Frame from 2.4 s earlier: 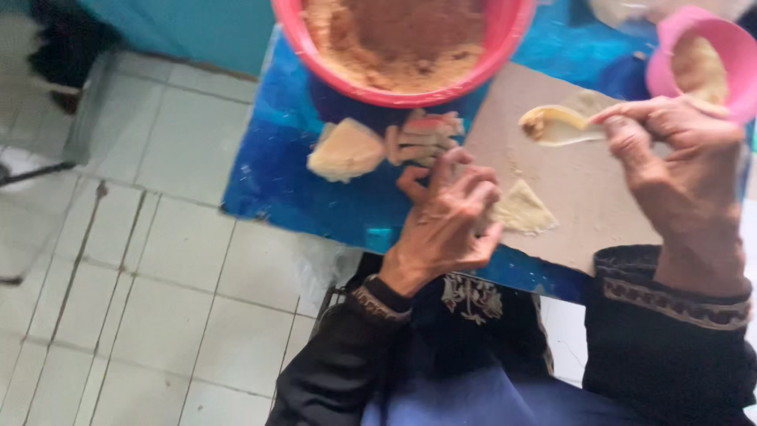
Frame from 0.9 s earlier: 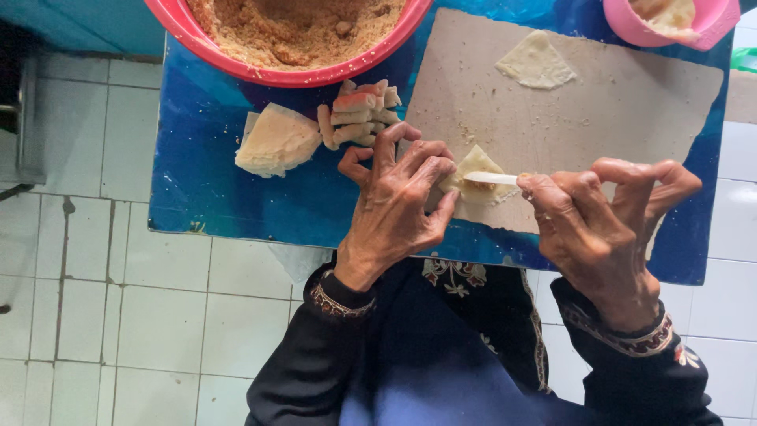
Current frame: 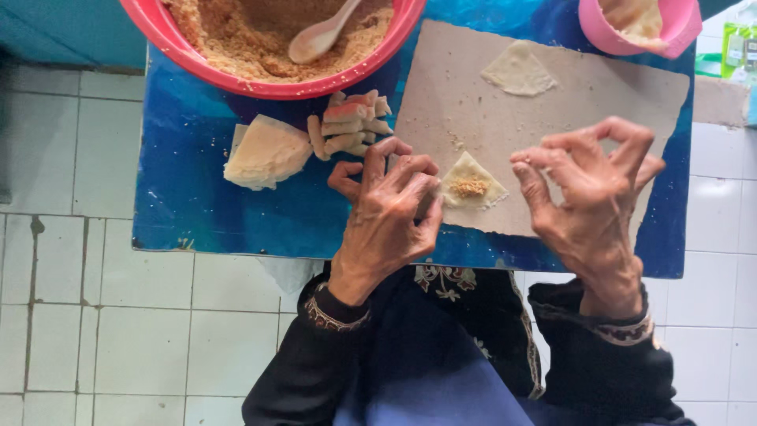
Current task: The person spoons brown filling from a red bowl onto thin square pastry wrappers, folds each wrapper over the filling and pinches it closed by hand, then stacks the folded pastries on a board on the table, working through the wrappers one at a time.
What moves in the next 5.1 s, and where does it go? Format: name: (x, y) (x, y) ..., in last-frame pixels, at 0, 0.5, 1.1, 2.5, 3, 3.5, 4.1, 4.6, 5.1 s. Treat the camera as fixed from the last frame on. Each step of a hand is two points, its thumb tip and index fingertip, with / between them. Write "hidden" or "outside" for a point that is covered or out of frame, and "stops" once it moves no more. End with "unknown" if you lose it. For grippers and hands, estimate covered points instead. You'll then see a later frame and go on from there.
thin pastry wrapper: (471, 186) (464, 187) (468, 181) (463, 168) (463, 169) (461, 170) (465, 168) (465, 163) (457, 146)
left hand: (435, 200)/(435, 190) (435, 201)/(434, 191) (457, 195)/(458, 185) (457, 182)/(457, 177) (453, 188)/(455, 173) (446, 193)/(460, 175) (443, 185)/(456, 171) (441, 176)/(451, 157) (397, 160)/(419, 115)
right hand: (507, 166)/(514, 160) (492, 199)/(501, 191) (480, 201)/(481, 182) (478, 182)/(477, 171) (471, 183)/(473, 170) (471, 185)/(468, 170) (470, 181)/(470, 169) (475, 164)/(475, 159) (469, 161)/(473, 142)

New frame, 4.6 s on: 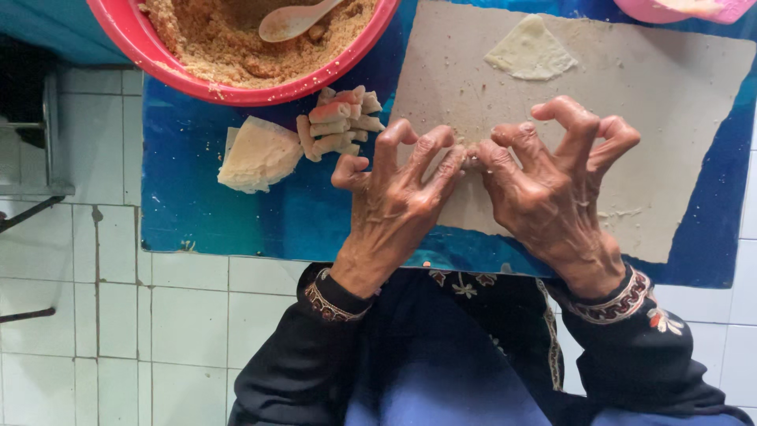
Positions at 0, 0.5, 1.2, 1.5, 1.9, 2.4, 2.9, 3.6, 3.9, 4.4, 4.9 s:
thin pastry wrapper: (470, 156) (461, 136) (394, 128) (417, 137) (446, 145) (448, 151) (455, 160) (456, 161) (456, 159) stops
left hand: (444, 170)/(453, 150) (393, 154)/(409, 107) (390, 144)/(367, 113) (416, 146)/(400, 122) (438, 154)/(425, 130) (448, 162)/(441, 135) (453, 169)/(450, 141) (451, 172)/(451, 139) (453, 171)/(451, 138) (453, 167)/(445, 133) (453, 164)/(443, 132)
right hand: (481, 156)/(481, 151) (476, 152)/(479, 131) (413, 141)/(408, 118) (434, 152)/(438, 125) (455, 164)/(468, 125) (463, 154)/(467, 140) (517, 144)/(516, 134) (660, 32)/(663, 18) (645, 32)/(661, 15) (655, 23)/(650, 4) (581, 72)/(597, 51)

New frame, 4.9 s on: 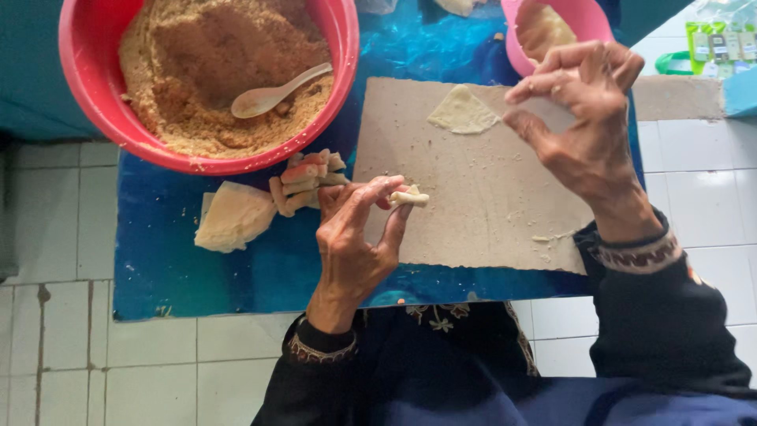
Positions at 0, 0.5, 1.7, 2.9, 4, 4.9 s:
thin pastry wrapper: (409, 196) (408, 194) (415, 193) (257, 178) (264, 168) (264, 168)
thin pastry wrapper: (462, 112) (462, 112) (462, 112) (462, 112) (458, 108) (442, 220)
left hand: (411, 204)/(399, 178) (412, 204)/(399, 176) (414, 205)/(408, 182) (282, 184)/(255, 179) (381, 220)/(369, 191) (418, 244)/(417, 220)
right hand: (502, 124)/(510, 108) (426, 209)/(417, 185) (416, 209)/(424, 191) (427, 207)/(428, 183) (477, 111)/(463, 91) (454, 249)/(461, 208)

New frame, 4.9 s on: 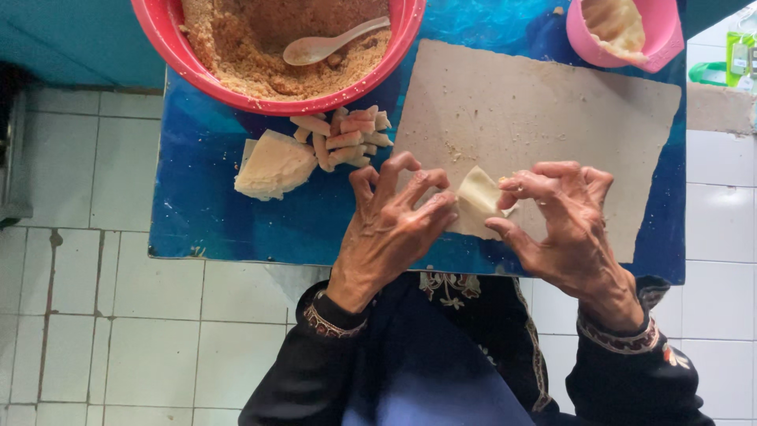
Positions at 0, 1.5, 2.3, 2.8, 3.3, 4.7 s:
white plastic spoon: (332, 44) (332, 44) (332, 44) (331, 43) (335, 42) (331, 2)
thin pastry wrapper: (483, 194) (495, 193) (479, 208) (467, 211) stops
left hand: (451, 217)/(454, 192) (459, 191)/(474, 184) (462, 218)/(451, 207) (465, 212)/(461, 181) (464, 211)/(459, 188) (461, 211)/(457, 181)
right hand: (487, 226)/(503, 183) (515, 216)/(514, 201) (453, 95)/(452, 66) (349, 43)/(338, 25) (375, 41)/(343, 27) outside

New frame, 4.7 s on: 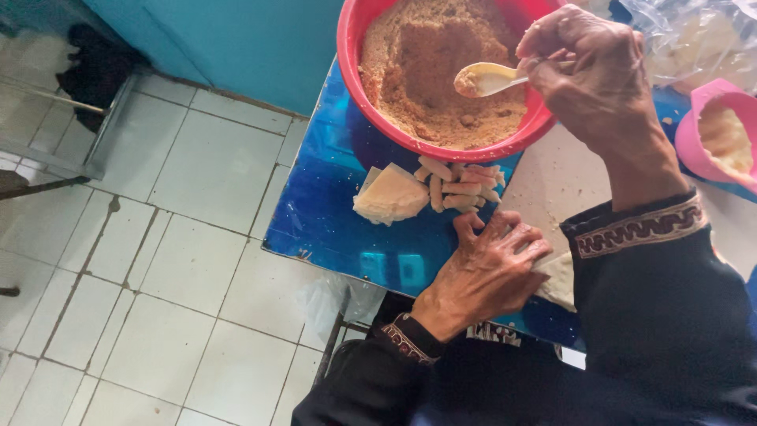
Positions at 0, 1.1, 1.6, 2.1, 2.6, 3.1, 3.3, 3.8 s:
white plastic spoon: (497, 80) (603, 294) (597, 296) (621, 291) (520, 160) stops
left hand: (543, 280)/(545, 251) (530, 292)/(536, 267) (530, 291)/(535, 268) (531, 292)/(533, 262) (531, 289)/(532, 260) (523, 283)/(525, 271) (520, 285)/(524, 276) (534, 284)/(539, 281)
right hand: (529, 61)/(527, 50) (624, 313)/(627, 316) (618, 322)/(622, 325) (646, 304)/(656, 303) (570, 159)/(579, 133) (573, 320)/(584, 306) (567, 314)/(582, 300) (568, 309)/(582, 303)

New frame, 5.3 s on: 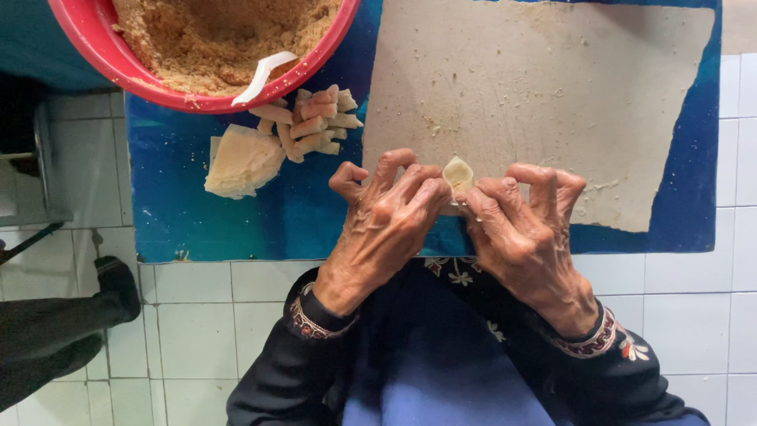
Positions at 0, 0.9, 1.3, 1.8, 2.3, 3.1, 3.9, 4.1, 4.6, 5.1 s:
thin pastry wrapper: (457, 181) (458, 176) (457, 177) (455, 174) (458, 172) (464, 180) (433, 126) (361, 88) hidden hidden
left hand: (443, 202)/(443, 194) (446, 197)/(452, 184) (440, 196)/(449, 180) (440, 196)/(450, 178) (443, 186)/(443, 174) (449, 190)/(449, 162) (305, 171)/(238, 155) (263, 194)/(232, 164) (271, 143)/(238, 121) (297, 131)/(280, 103)
right hand: (466, 210)/(465, 192) (468, 196)/(462, 186) (469, 201)/(460, 185) (468, 191)/(471, 180) (467, 186)/(472, 176) (471, 188)/(467, 179) (441, 137)/(434, 123) (371, 107)/(371, 85) (313, 164)/(300, 77) (307, 159)/(277, 90)

